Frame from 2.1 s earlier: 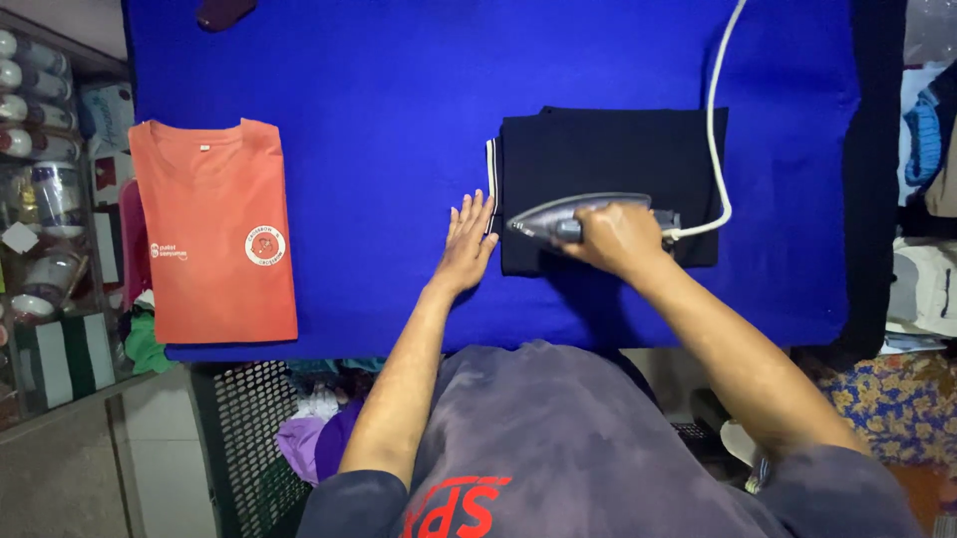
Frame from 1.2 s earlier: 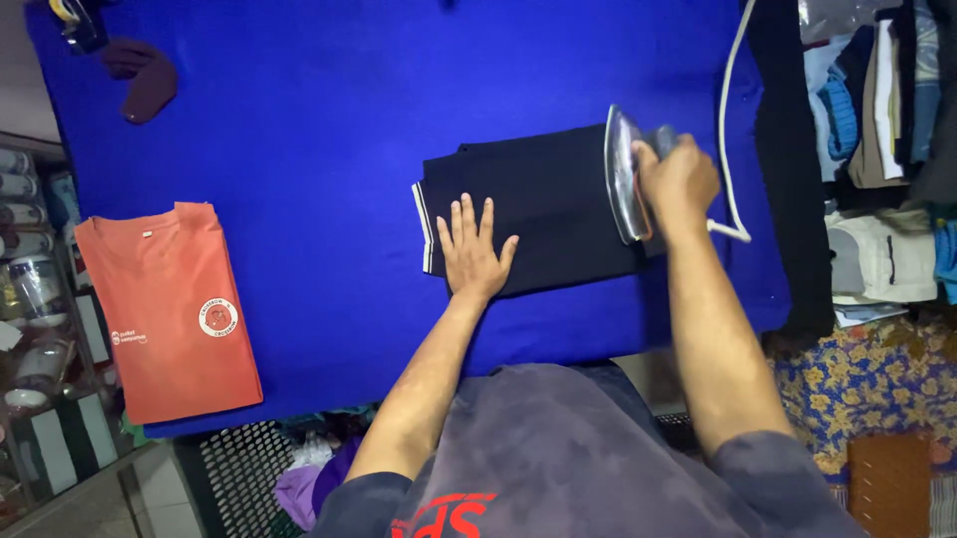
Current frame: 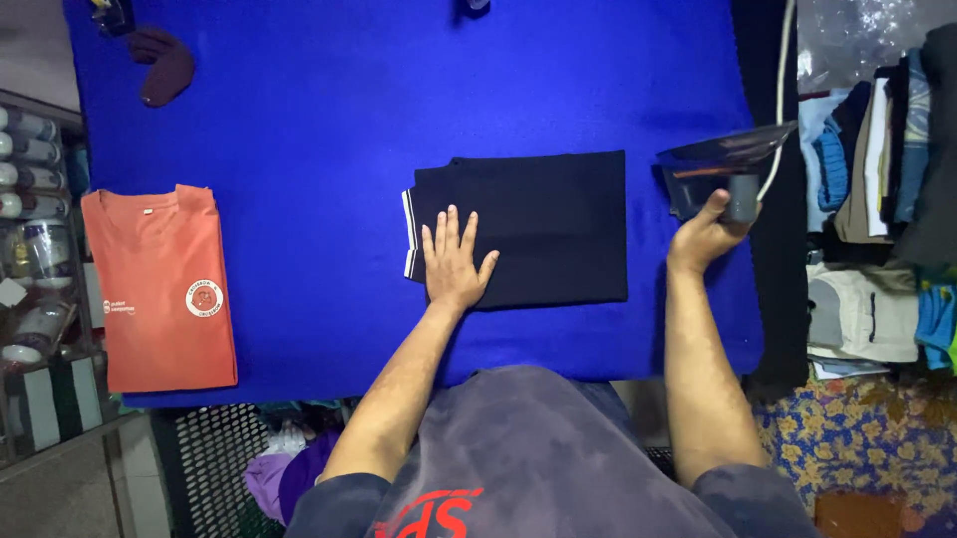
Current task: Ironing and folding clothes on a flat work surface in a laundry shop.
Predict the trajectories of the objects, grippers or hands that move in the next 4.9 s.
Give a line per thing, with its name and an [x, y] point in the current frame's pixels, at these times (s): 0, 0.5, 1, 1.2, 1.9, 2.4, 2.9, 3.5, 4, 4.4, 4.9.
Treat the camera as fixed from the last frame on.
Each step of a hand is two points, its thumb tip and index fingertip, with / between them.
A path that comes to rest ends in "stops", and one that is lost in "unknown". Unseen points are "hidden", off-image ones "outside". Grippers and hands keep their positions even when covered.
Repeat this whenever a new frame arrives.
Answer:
grey clothes iron with white cord: [718, 172] [724, 178] [724, 178] [724, 178] [724, 178] [724, 178] [724, 178] [724, 178] [716, 153] [584, 117] [455, 164]
black polo shirt with yellow lettering: [519, 232] [519, 232] [524, 222] [494, 222] [524, 222] [488, 249] [534, 215] [515, 204] [505, 207] stops
left hand: [496, 252]/[471, 213] [502, 246]/[476, 206] [561, 245]/[550, 214] [551, 217]/[546, 196] [528, 201]/[539, 193] [412, 247]/[438, 251] [425, 215]/[459, 220] [441, 256]/[413, 232] [431, 248]/[405, 232] [427, 241]/[415, 235] [428, 242]/[417, 243]
right hand: [723, 192]/[740, 189] [679, 229]/[689, 232] [600, 220]/[622, 213] [545, 231]/[559, 224] [471, 342]/[473, 325] [529, 258]/[538, 227] [600, 207]/[610, 184] [603, 235]/[623, 244] [728, 167]/[755, 167] [616, 130]/[640, 114] [485, 182]/[498, 150]

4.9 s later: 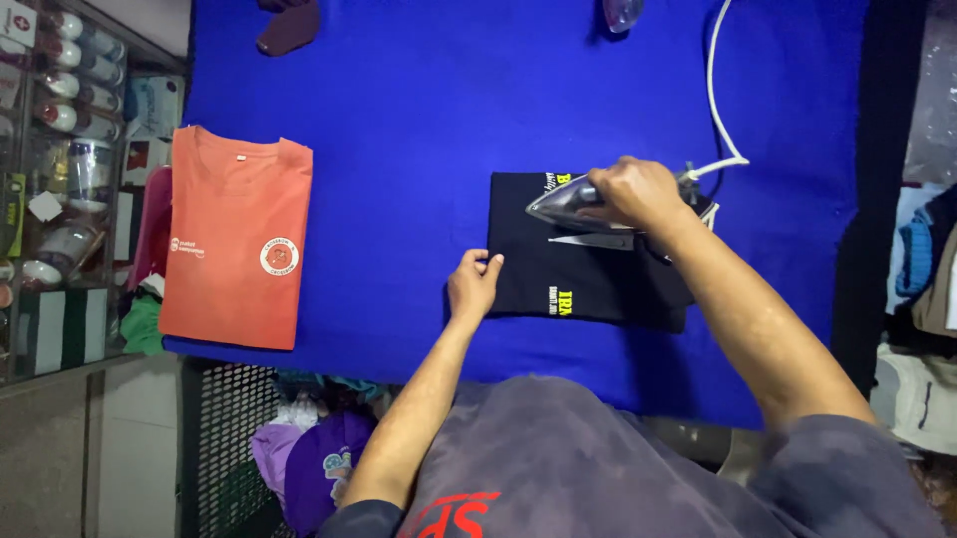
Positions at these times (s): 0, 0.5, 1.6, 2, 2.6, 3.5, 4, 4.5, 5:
grey clothes iron with white cord: [601, 202] [543, 195] [546, 237] [520, 262] [530, 284] [569, 280] [612, 299] [610, 303] [542, 255]
left hand: [499, 256]/[485, 255] [500, 255]/[487, 255] [497, 295]/[491, 291] [493, 296]/[489, 292] [479, 292]/[483, 285] [492, 298]/[483, 288] stops
right hand: [583, 216]/[606, 188] [528, 221]/[556, 196] [536, 239]/[569, 228] [510, 269]/[539, 256] [521, 298]/[545, 280] [548, 290]/[570, 277] [589, 300]/[621, 301] [594, 308]/[625, 302] [530, 266]/[556, 254]

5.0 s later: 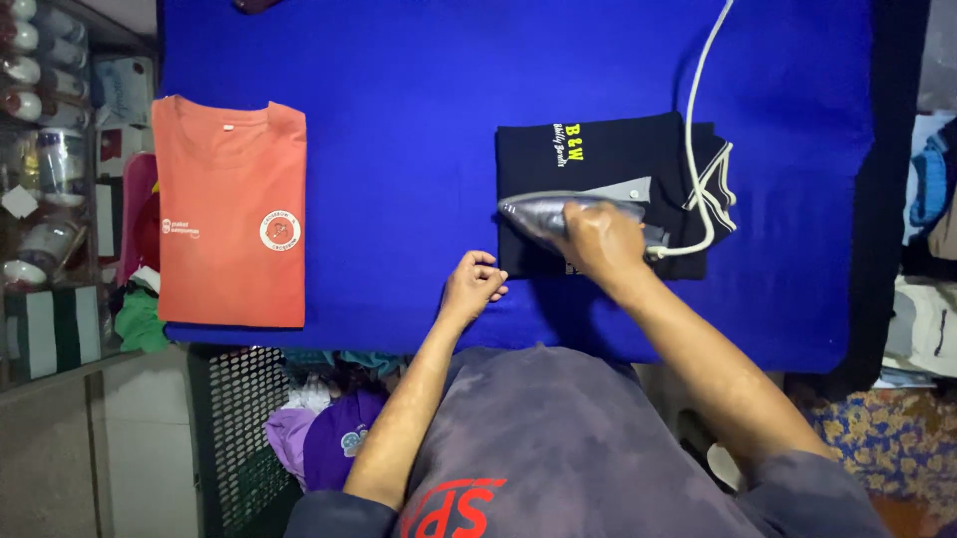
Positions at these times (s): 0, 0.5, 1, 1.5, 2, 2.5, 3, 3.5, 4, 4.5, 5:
grey clothes iron with white cord: [571, 223] [550, 179] [555, 159] [543, 211] [535, 203] [520, 174] [533, 239] [582, 268] [666, 258] [718, 213] [843, 191]
left hand: [503, 272]/[493, 259] [505, 273]/[496, 260] [505, 274]/[497, 260] [502, 273]/[495, 261] [502, 271]/[495, 264] [503, 272]/[497, 265] [462, 259]/[463, 253] [487, 233]/[480, 219] [571, 226]/[557, 182] [573, 225]/[558, 182] [610, 231]/[582, 187]
right hand: [547, 235]/[574, 221] [524, 181]/[552, 166] [535, 159]/[560, 146] [522, 206]/[552, 194] [512, 200]/[537, 191] [500, 155]/[526, 143] [507, 244]/[535, 233] [565, 271]/[602, 265] [645, 247]/[678, 248] [705, 195]/[743, 195] [833, 171]/[859, 189]

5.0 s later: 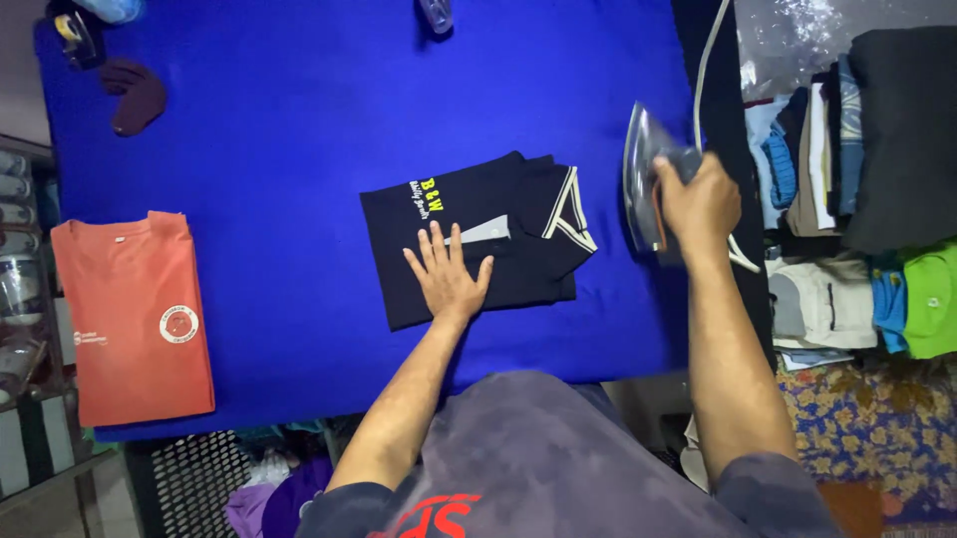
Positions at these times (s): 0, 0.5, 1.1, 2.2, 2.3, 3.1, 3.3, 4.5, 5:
grey clothes iron with white cord: [658, 179] [674, 150] [649, 150] stops
black polo shirt with yellow lettering: [473, 239] [473, 239] [473, 239] [467, 234] [470, 233] [456, 258] [418, 285] [193, 314] [133, 364]
left hand: [489, 258]/[452, 224] [488, 260]/[452, 227] [457, 257]/[439, 233] [412, 236]/[418, 233] [408, 239]/[416, 237] [413, 268]/[418, 256] [374, 310]/[378, 294] [299, 365]/[291, 360] [292, 381]/[278, 383]
right hand: [656, 161]/[689, 170] [677, 168]/[687, 170] [598, 236]/[641, 226] [440, 326]/[436, 325] [439, 323]/[437, 325] [434, 306]/[431, 275] [439, 296]/[435, 263] [392, 259]/[379, 256] [284, 242]/[283, 249]

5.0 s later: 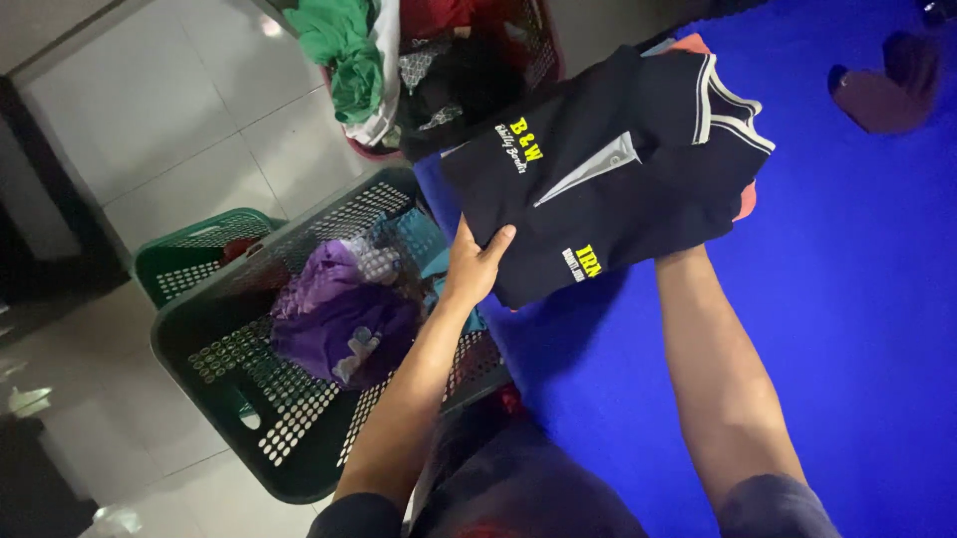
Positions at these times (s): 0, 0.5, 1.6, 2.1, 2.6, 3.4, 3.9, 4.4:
black polo shirt with yellow lettering: [598, 175] [592, 157] [629, 138] stops
purple shirt with white stripes and pink collar: [348, 332] [348, 332] [348, 332] [348, 332] [348, 332] [381, 262] [496, 321] [569, 385]
left hand: [512, 226]/[489, 193] [495, 222]/[447, 180] [521, 282]/[489, 239] [473, 267]/[482, 242] [490, 282]/[494, 254] [383, 273]/[379, 269] [525, 334]/[519, 314] [443, 265]/[497, 265]
right hand: [678, 139]/[651, 119] [800, 100]/[697, 111] [656, 218]/[681, 206] [581, 273]/[598, 257] [570, 289]/[583, 275] [493, 339]/[500, 316] [472, 338]/[481, 319] [571, 346]/[559, 330]

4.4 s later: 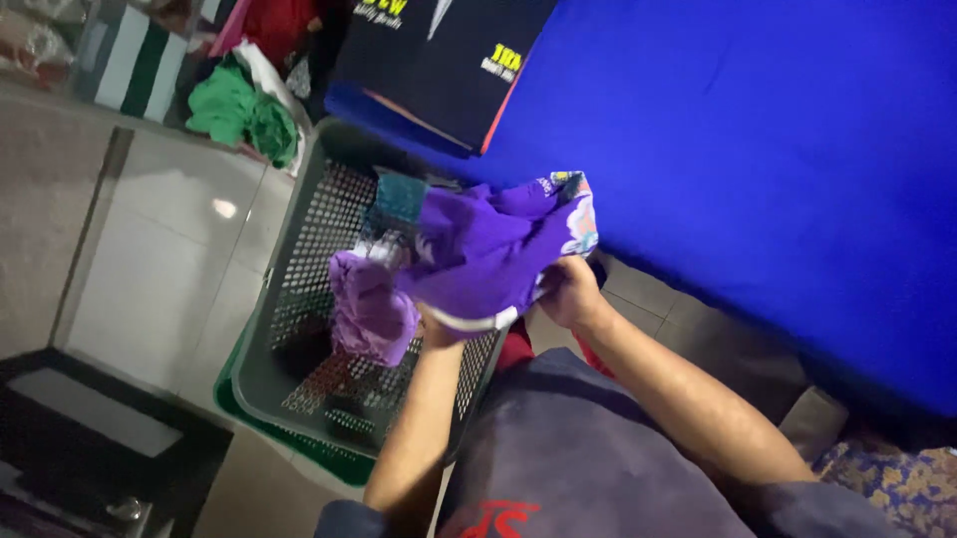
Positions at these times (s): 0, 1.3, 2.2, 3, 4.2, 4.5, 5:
purple shirt with white stripes and pink collar: [493, 251] outside outside outside outside hidden outside
left hand: [410, 263]/[456, 238] [696, 184]/[676, 142] [747, 185]/[761, 154] [859, 124]/[865, 114] [872, 194]/[916, 159] [902, 190]/[923, 159] [747, 97]/[736, 73]
right hand: [551, 256]/[533, 250] [793, 216]/[815, 202] [816, 253]/[853, 240] [870, 254]/[908, 228] [728, 223]/[805, 187] [890, 184]/[903, 162] outside

